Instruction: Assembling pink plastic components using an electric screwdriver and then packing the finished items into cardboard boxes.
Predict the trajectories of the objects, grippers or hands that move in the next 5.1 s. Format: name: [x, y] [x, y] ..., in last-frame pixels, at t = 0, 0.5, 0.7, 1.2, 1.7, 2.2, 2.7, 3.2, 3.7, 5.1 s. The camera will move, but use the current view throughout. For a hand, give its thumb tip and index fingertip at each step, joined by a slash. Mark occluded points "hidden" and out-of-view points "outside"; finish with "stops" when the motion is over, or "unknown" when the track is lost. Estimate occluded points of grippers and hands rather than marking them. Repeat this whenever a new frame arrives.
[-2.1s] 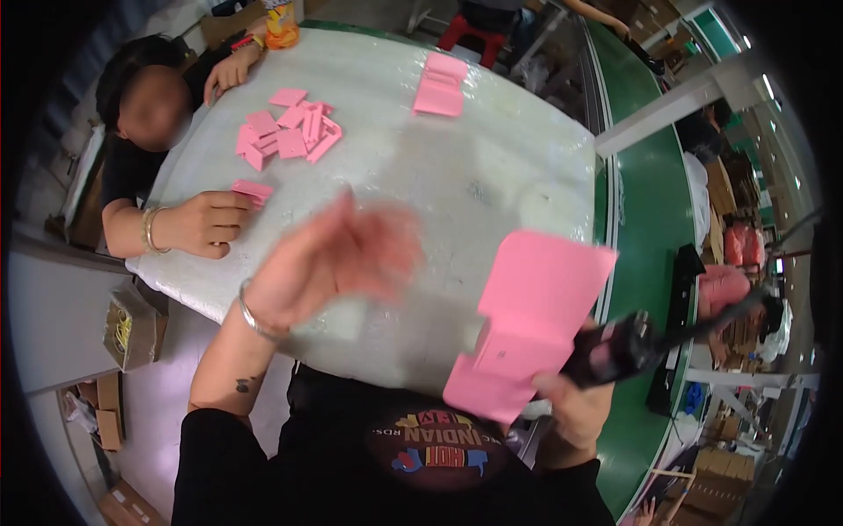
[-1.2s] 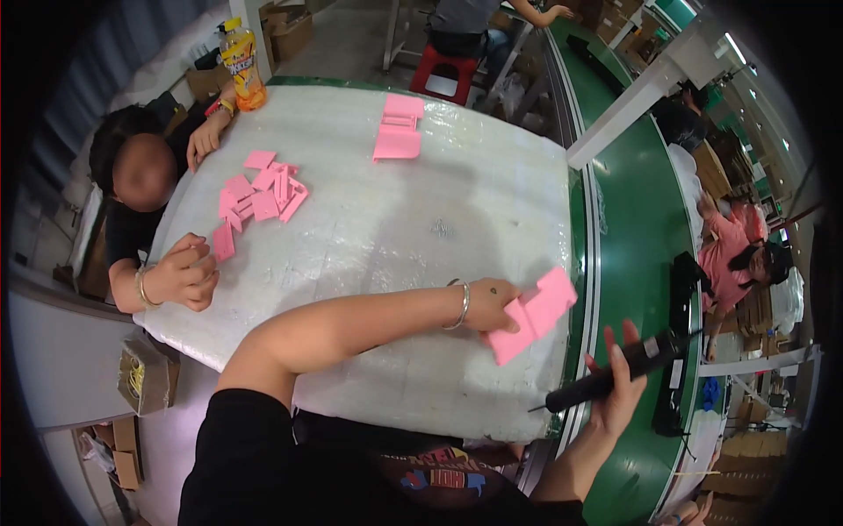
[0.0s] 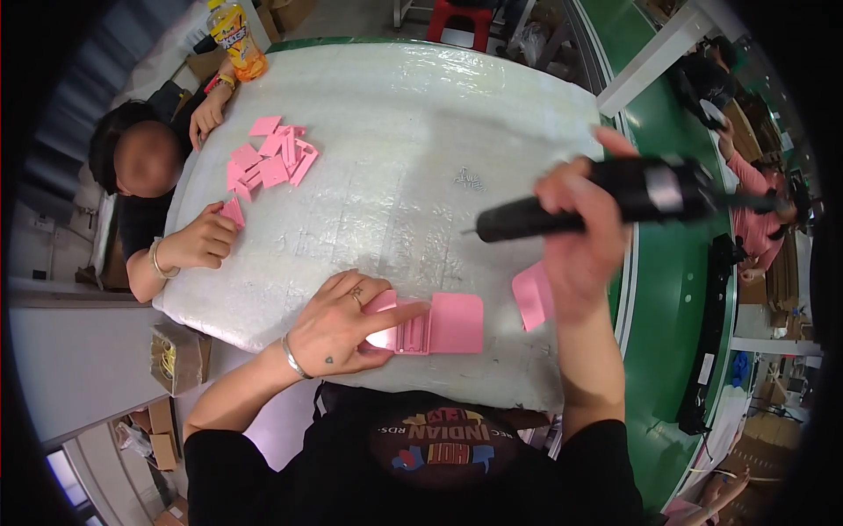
black electric screwdriver: [599, 200] [583, 193] [592, 229] [545, 377] [578, 327] [589, 316] [580, 321] [558, 332] [539, 329] [516, 350]
small pink plastic plate: hidden hidden hidden hidden [270, 154] [292, 186] [397, 297] [419, 320] stops
left hand: [381, 351]/[409, 300] [414, 244]/[423, 210] [431, 250]/[437, 233] [439, 288]/[443, 269] [267, 167]/[266, 152] [290, 187]/[286, 170] [387, 292]/[397, 258] [412, 320]/[430, 297] [407, 318]/[426, 299] [400, 316]/[409, 284]
right hand: [579, 181]/[592, 124] [574, 173]/[584, 113] [607, 209]/[622, 130] [548, 428]/[643, 355] [593, 341]/[636, 261] [601, 321]/[637, 244] [625, 345]/[656, 256] [607, 363]/[631, 277] [593, 361]/[619, 275] [559, 385]/[586, 297]

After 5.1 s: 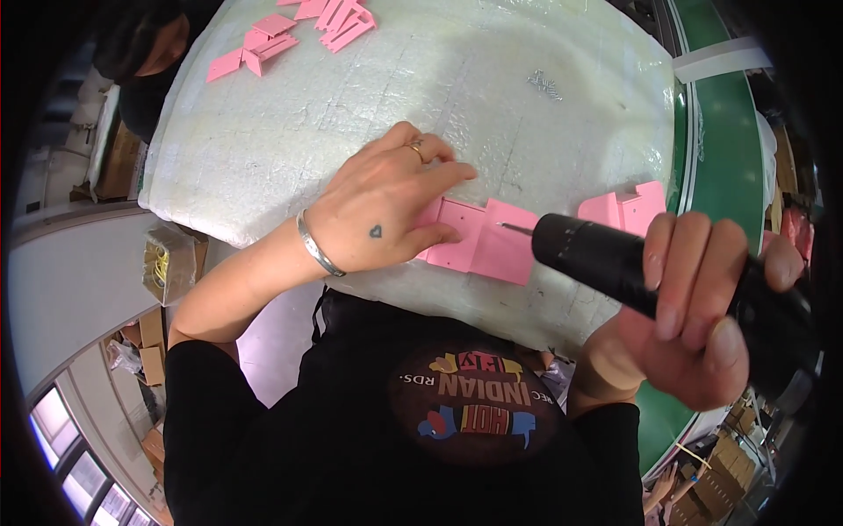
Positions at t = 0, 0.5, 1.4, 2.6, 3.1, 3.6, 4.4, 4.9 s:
black electric screwdriver: [672, 292] [623, 307] [582, 273] [633, 286] [735, 210] [703, 123] [722, 130] [738, 152]
large pink plastic component: [472, 238] [471, 243] [479, 230] [574, 214] [466, 212] stops
small pink plastic plate: [456, 237] [460, 245] [465, 231] [570, 231] [471, 216] stops
left hand: [449, 218]/[470, 180] [463, 236]/[471, 203] [472, 224]/[470, 183] [477, 192]/[467, 106] [467, 182]/[486, 146] [529, 88]/[521, 80] [505, 79]/[510, 72] [496, 87]/[497, 81]
right hand: [712, 351]/[774, 251] [589, 355]/[685, 258] [517, 270]/[590, 203] [596, 278]/[631, 199] [760, 194]/[770, 156] [703, 83]/[720, 78] [719, 92]/[730, 82] [735, 114]/[746, 97]

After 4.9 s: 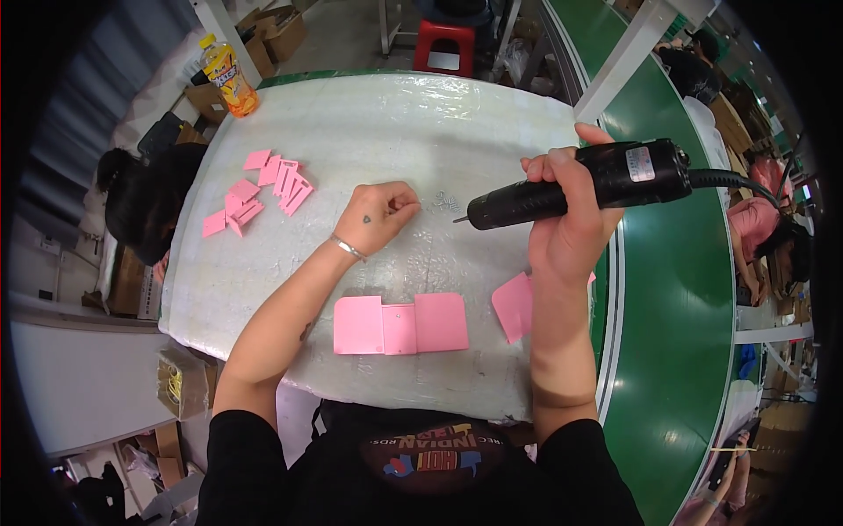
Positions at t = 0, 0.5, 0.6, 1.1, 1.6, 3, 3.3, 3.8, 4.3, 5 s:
black electric screwdriver: [580, 185] [601, 178] [598, 179] [609, 202] [544, 319] [322, 378] [384, 415] [568, 327] [582, 342] [559, 404]
large pink plastic component: [399, 325] [399, 325] [399, 325] [399, 325] [399, 325] [414, 307] [408, 321] [417, 307] [429, 232] [511, 352]
small pink plastic plate: [398, 329] [398, 329] [398, 329] [398, 329] hidden [400, 313] [400, 311] [402, 309] [413, 246] [502, 376]
left hand: [411, 212]/[412, 206] [414, 200]/[417, 190] [412, 210]/[414, 202] [413, 218]/[417, 222] [429, 267]/[443, 268] [411, 321]/[414, 284] [392, 347]/[396, 306] [411, 324]/[409, 286] [429, 273]/[406, 213] [243, 290]/[286, 252]
right hand: [559, 156]/[577, 125] [569, 150]/[587, 123] [558, 157]/[579, 130] [575, 186]/[597, 144] [672, 331]/[713, 283] [373, 395]/[382, 357] [350, 397]/[354, 379] [470, 337]/[475, 333] [582, 298]/[608, 198] [536, 400]/[564, 297]

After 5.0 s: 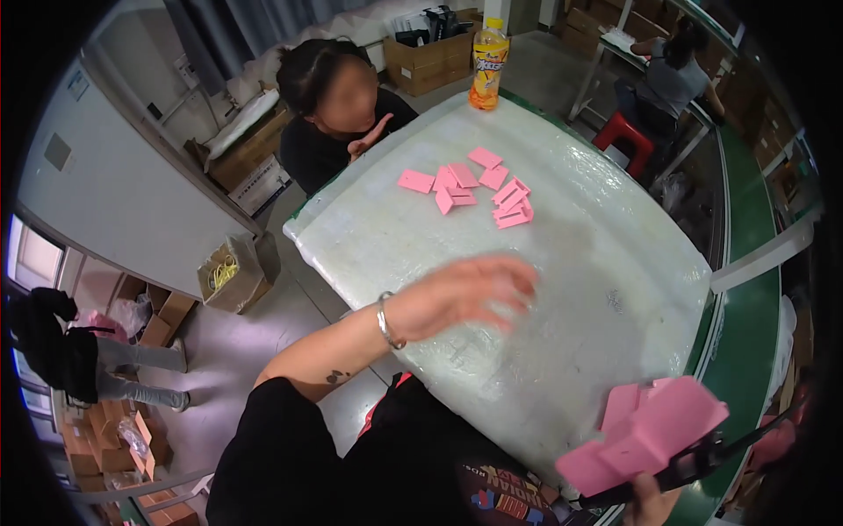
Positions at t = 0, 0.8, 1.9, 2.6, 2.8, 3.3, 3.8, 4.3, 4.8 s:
black electric screwdriver: [665, 476] [640, 449] [634, 454] [662, 431] [657, 432] [673, 420] stops
large pink plastic component: [641, 437] [623, 407] [639, 380] [675, 358] [664, 412] [617, 388] [641, 413] [609, 432] outside
small pink plastic plate: [632, 450] [612, 418] [637, 381] [680, 355] [662, 410] [623, 391] [635, 417] [601, 444] [622, 510]
left hand: [508, 288]/[535, 277] [587, 446]/[622, 396] [617, 400]/[633, 367] [648, 352]/[649, 340] [638, 402]/[650, 379] [583, 396]/[598, 359] [607, 431]/[628, 382] [578, 463]/[616, 403] [555, 403]/[582, 372]
right hand: [642, 474]/[676, 417] [624, 456]/[649, 405] [655, 434]/[657, 424] [652, 432]/[683, 419] [648, 439]/[673, 423] [627, 453]/[656, 435] [630, 428]/[654, 419] [583, 463]/[598, 436] outside

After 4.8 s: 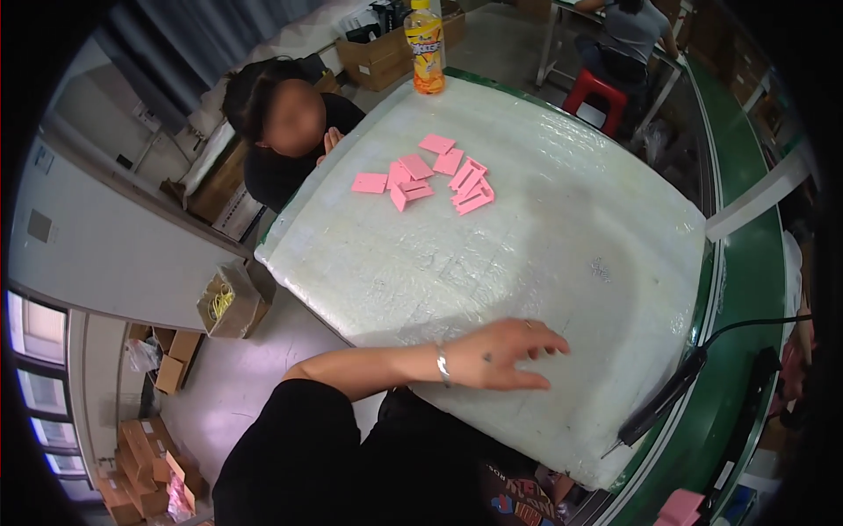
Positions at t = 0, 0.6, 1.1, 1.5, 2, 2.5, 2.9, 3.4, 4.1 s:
large pink plastic component: [678, 509] outside stops
small pink plastic plate: [629, 492] outside hidden hidden hidden hidden hidden hidden hidden
bunch of small metal screws: [599, 268] [599, 268] [592, 262] [586, 258] [606, 254] [563, 284] [519, 253] [543, 275] [557, 283]
left hand: [541, 386]/[566, 349] [533, 377]/[548, 365] [586, 353]/[593, 344] [576, 251]/[580, 255] [564, 243]/[582, 257] [570, 252]/[583, 257] [525, 209]/[524, 231] [557, 239]/[554, 257] [565, 252]/[580, 261]
right hand: outside [605, 291]/[641, 276] [589, 256]/[606, 252] [590, 251]/[599, 257] [600, 247]/[608, 257] [574, 263]/[577, 259] [611, 283]/[623, 272] [591, 279]/[599, 268] [609, 274]/[614, 268]

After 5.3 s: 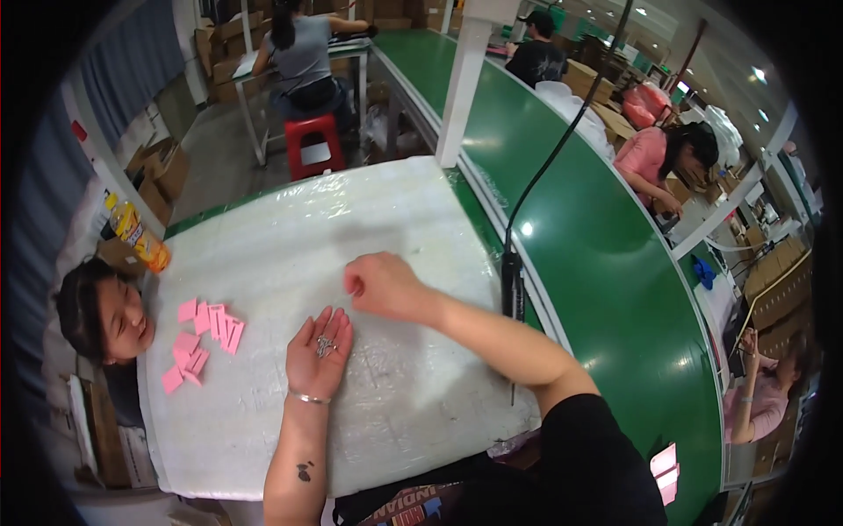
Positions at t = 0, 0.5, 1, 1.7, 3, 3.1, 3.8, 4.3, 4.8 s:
bunch of small pink plastic plates: [203, 338] [203, 338] [193, 353] [174, 400] [185, 370] [187, 377] [199, 312] [267, 366] [237, 353]
small pink plastic plate: hidden hidden hidden hidden [248, 364] [248, 364] [248, 364] [284, 374] [257, 361]
left hand: [314, 314]/[325, 313] [234, 398]/[242, 388] [235, 441]/[231, 418] [220, 468]/[212, 455] [175, 376]/[180, 366] [177, 382]/[181, 371] [174, 369]/[183, 359] [173, 382]/[182, 370] [169, 354]/[168, 357]
right hand: [360, 296]/[357, 293] [308, 294]/[298, 262] [244, 327]/[246, 311] [201, 274]/[208, 265] [212, 381]/[185, 363] [212, 387]/[186, 366] [203, 313]/[201, 299] [308, 367]/[281, 359] [266, 360]/[252, 336]

